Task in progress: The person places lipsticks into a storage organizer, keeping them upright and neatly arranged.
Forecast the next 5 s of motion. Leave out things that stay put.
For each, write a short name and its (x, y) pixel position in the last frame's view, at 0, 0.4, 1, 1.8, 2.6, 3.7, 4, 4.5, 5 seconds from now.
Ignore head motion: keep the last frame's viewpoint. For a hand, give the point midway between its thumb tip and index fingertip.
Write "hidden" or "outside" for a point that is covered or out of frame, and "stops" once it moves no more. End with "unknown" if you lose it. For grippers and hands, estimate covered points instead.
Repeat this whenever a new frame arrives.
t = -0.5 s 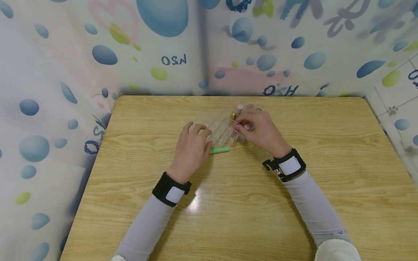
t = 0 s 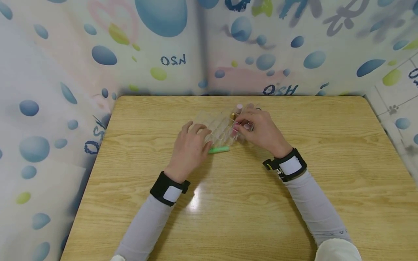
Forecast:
light green lipstick tube: (219, 150) (219, 150) (220, 149) (222, 149) (230, 155) (233, 149) (233, 146) (237, 140) (235, 127)
left hand: (207, 137) (209, 137) (214, 142) (211, 158) (215, 157) (226, 155) (229, 153) (219, 141) (209, 138)
right hand: (232, 126) (232, 126) (227, 137) (235, 154) (232, 156) (228, 150) (229, 146) (233, 134) (234, 120)

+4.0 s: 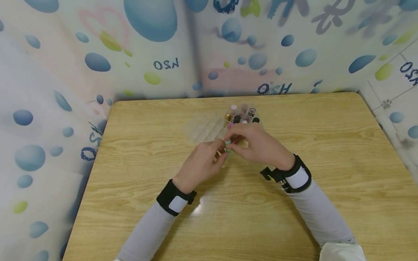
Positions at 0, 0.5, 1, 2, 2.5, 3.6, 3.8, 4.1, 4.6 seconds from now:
light green lipstick tube: (228, 146) (231, 140) (229, 127) (224, 110) (222, 107) (223, 112) stops
left hand: (224, 153) (214, 142) (203, 140) (203, 140) unknown
right hand: (222, 146) (226, 135) (226, 120) (222, 104) (220, 101) (219, 106) (219, 108) stops

